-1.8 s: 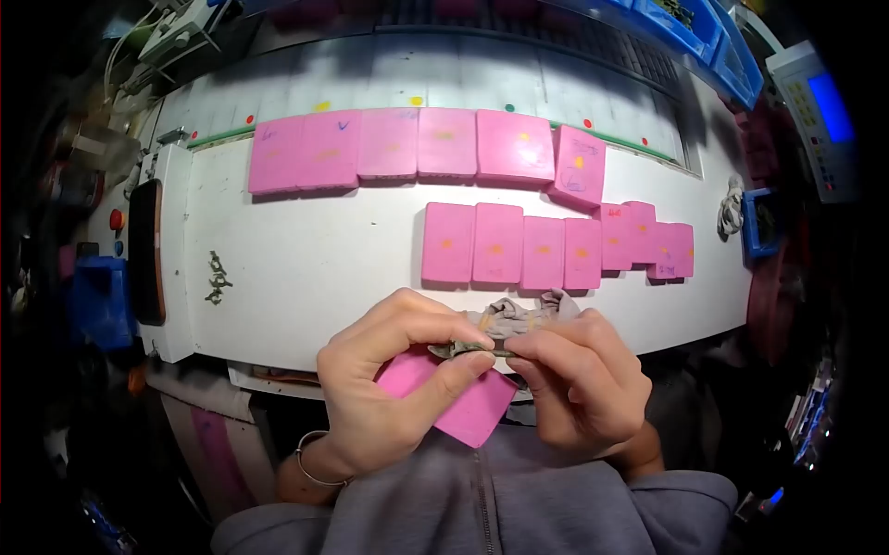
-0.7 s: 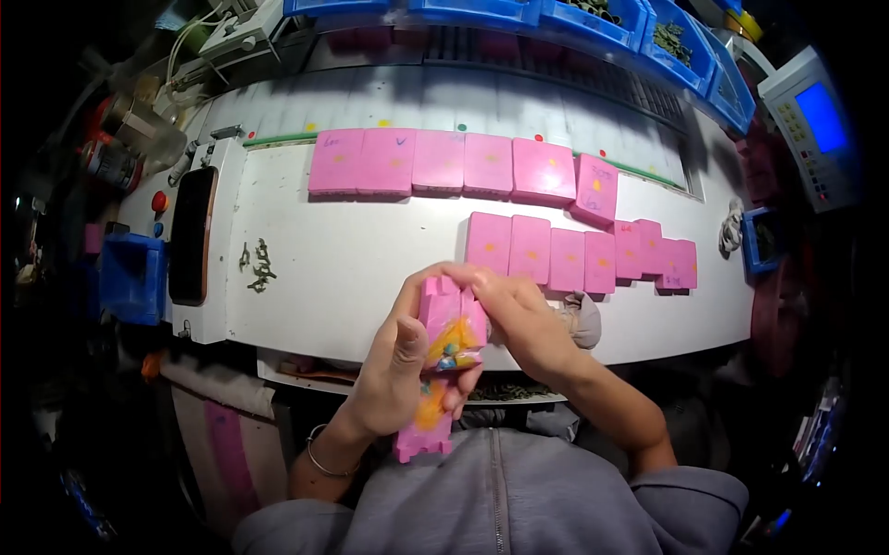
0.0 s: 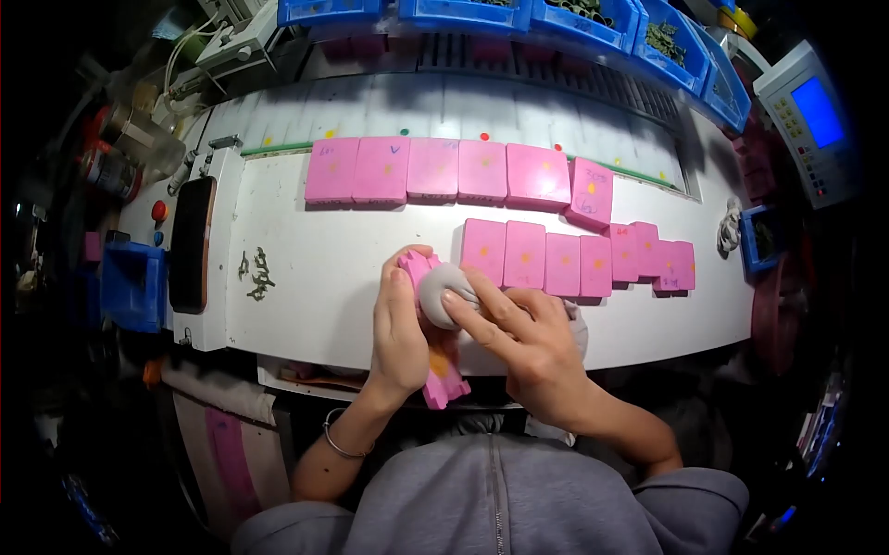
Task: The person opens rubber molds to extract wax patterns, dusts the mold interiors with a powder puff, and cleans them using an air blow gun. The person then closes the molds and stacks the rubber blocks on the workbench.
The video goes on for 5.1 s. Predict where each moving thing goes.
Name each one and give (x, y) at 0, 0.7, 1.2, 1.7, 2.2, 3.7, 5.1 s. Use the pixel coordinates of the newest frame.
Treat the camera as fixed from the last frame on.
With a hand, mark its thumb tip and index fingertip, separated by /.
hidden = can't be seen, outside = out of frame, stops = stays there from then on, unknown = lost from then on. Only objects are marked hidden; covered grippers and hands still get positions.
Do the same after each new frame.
pink rubber mold with blue dot: (433, 340) (245, 398) (157, 412) hidden (134, 507) (162, 451) (346, 427)
grey cloth powder puff: (489, 305) (517, 322) stops
orange air blow gun: (151, 372) (151, 372) (148, 377) (154, 474) (159, 369) (185, 446) (258, 419)
left hand: (385, 268)/(424, 247) (310, 312)/(319, 291) (131, 389)/(136, 392) (113, 504)/(127, 502) (144, 448)/(173, 426) (147, 447)/(159, 429) (342, 344)/(409, 322)
right hand: (496, 342)/(451, 298) (521, 344)/(488, 319) (446, 365)/(401, 349) (198, 479)/(131, 441) (150, 426)/(149, 397) (197, 453)/(202, 440) (498, 347)/(476, 304)

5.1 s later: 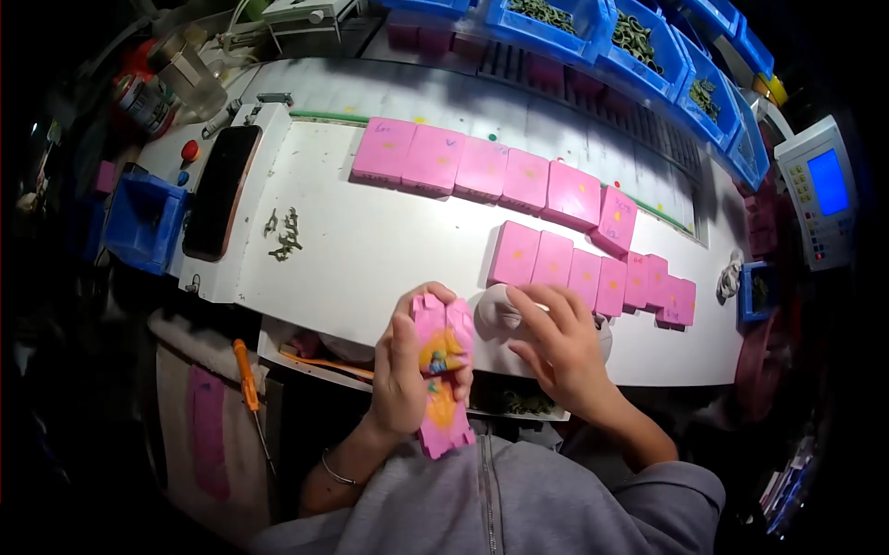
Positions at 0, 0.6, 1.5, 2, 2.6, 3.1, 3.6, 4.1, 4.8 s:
pink rubber mold with blue dot: (442, 375) (508, 312) (544, 262) (488, 278) (562, 307) (419, 249) stops
pink rubber mold with yellow dot: (685, 302) (685, 302) (685, 302) (685, 302) (685, 302) (688, 307) (616, 351) (575, 305) (552, 332)
grey cloth powder puff: (535, 322) (552, 287) (565, 314) (577, 334) (644, 349) stops
left hand: (390, 310)/(452, 303) (482, 236)/(507, 232) (528, 232)/(516, 188) (469, 227)/(494, 235) (583, 299)/(559, 273) (424, 251)/(398, 215) (630, 303)/(627, 303) (557, 239)/(604, 266) (555, 246)/(568, 309)
right hand: (524, 341)/(513, 297) (560, 325)/(546, 275) (576, 351)/(552, 289) (566, 368)/(541, 311) (578, 329)/(584, 288) (689, 328)/(700, 288) (631, 360)/(692, 288) (578, 411)/(579, 392) (584, 295)/(588, 282)

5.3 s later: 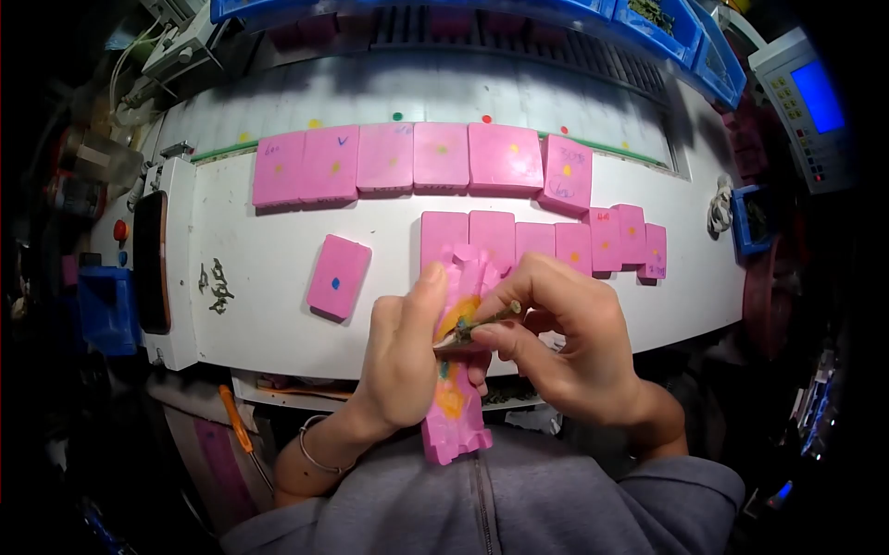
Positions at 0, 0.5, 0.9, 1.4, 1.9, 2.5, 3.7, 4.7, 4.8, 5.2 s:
pink rubber mold with yellow dot: (458, 358) (426, 384) (475, 401) (459, 407) (279, 351) (276, 522) (172, 463) (161, 454) (157, 458) (151, 476)
orange air blow gun: (239, 427) (239, 427) (239, 427) (239, 427) (239, 427) (239, 427) (178, 451) (177, 448) (189, 454) (244, 450)
green wax pattern: (469, 329) (533, 333) (517, 353) (466, 355) (231, 298) (237, 293) stops
left hand: (427, 261)/(484, 338) (344, 261)/(468, 289) (503, 367)/(497, 330) (472, 359)/(473, 340) (230, 308)/(223, 290) (215, 554)/(225, 444) (144, 478)/(143, 456) (132, 463)/(131, 444) (132, 471)/(130, 453) (127, 503)/(123, 464)
right hand: (486, 327)/(490, 321) (540, 342)/(540, 312) (521, 362)/(530, 329) (496, 363)/(508, 343) (464, 389)/(470, 386) (232, 464)/(252, 487) (192, 460)/(189, 438) (188, 461)/(199, 432) (198, 461)/(203, 436) (248, 441)/(237, 431)

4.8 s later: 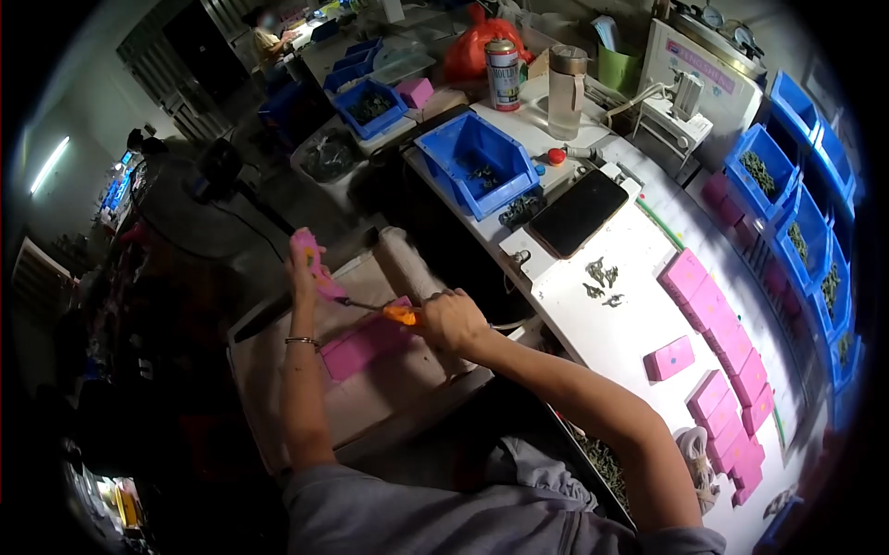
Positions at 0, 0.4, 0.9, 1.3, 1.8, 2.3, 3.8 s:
pink rubber mold with yellow dot: (317, 265) (355, 279) (584, 356) (671, 423) (668, 423) (679, 358) (679, 358)
orange air blow gun: (396, 314) (428, 365) (541, 338) stops
white workbench drawer: (590, 451) (590, 451) (590, 451) (590, 451) (590, 451) (590, 451) (590, 376)
left hand: (293, 240)/(308, 231) (321, 258)/(358, 240) (572, 292)/(620, 328) (695, 383)/(693, 389) (695, 408)/(692, 396) (651, 372)/(657, 328) (453, 389)/(432, 349)
right hand: (406, 329)/(431, 322) (451, 367)/(446, 350) (605, 410)/(616, 390) (684, 433)/(700, 404) (682, 428)/(694, 399) (660, 445)/(663, 431) (516, 363)/(513, 357)

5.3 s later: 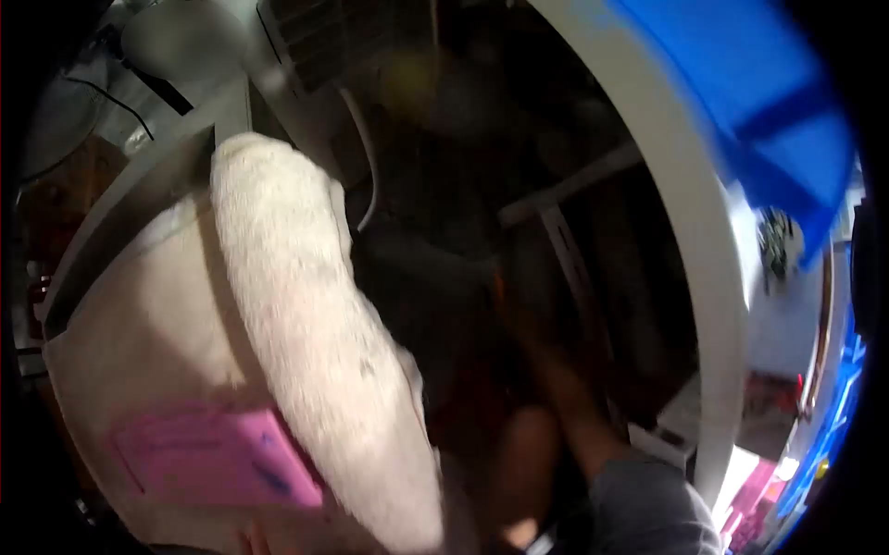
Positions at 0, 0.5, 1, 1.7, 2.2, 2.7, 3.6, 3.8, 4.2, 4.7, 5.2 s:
orange air blow gun: (500, 286) (504, 283) (508, 281) outside hidden hidden hidden (145, 370) (443, 418) stops

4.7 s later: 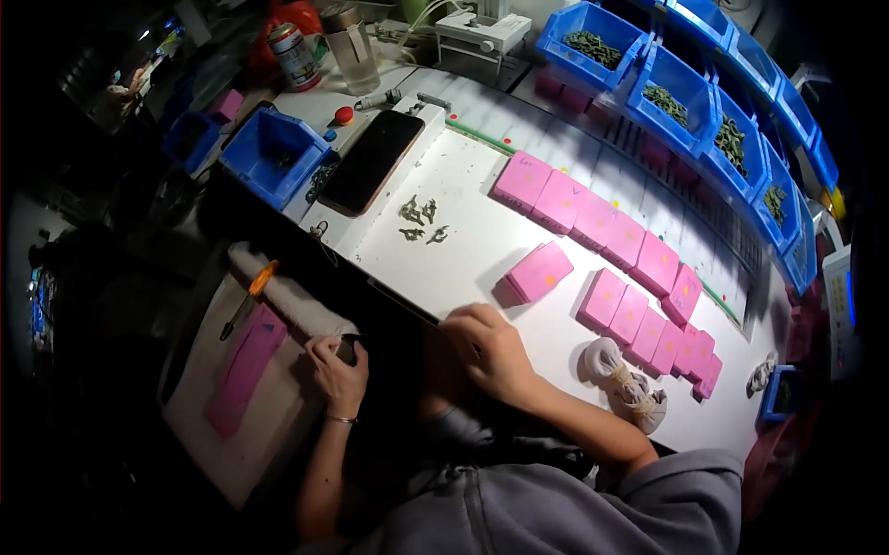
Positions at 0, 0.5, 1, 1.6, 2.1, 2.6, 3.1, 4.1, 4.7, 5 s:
bunch of green wax patterns: (418, 218) (418, 218) (424, 214) hidden hidden (510, 237) (568, 294) (658, 247) hidden hidden
small green wax piece: hidden hidden hidden hidden hidden (486, 289) (506, 304) (527, 316) (537, 339) (649, 259)
left hand: (354, 341)/(333, 342) (349, 343)/(329, 345) (329, 365)/(317, 366) (417, 337)/(424, 337) (426, 312)/(440, 327) (487, 300)/(482, 278) (502, 308)/(504, 296) (518, 322)/(513, 305) (532, 342)/(531, 334) (647, 259)/(640, 254)
right hand: (452, 343)/(438, 320) (426, 258)/(427, 215) (422, 258)/(423, 219) (437, 278)/(424, 249) (443, 262)/(455, 254) (502, 193)/(488, 220) (566, 259)/(553, 281) (659, 205)/(648, 223) (730, 145)/(727, 138) (742, 320)/(742, 310)

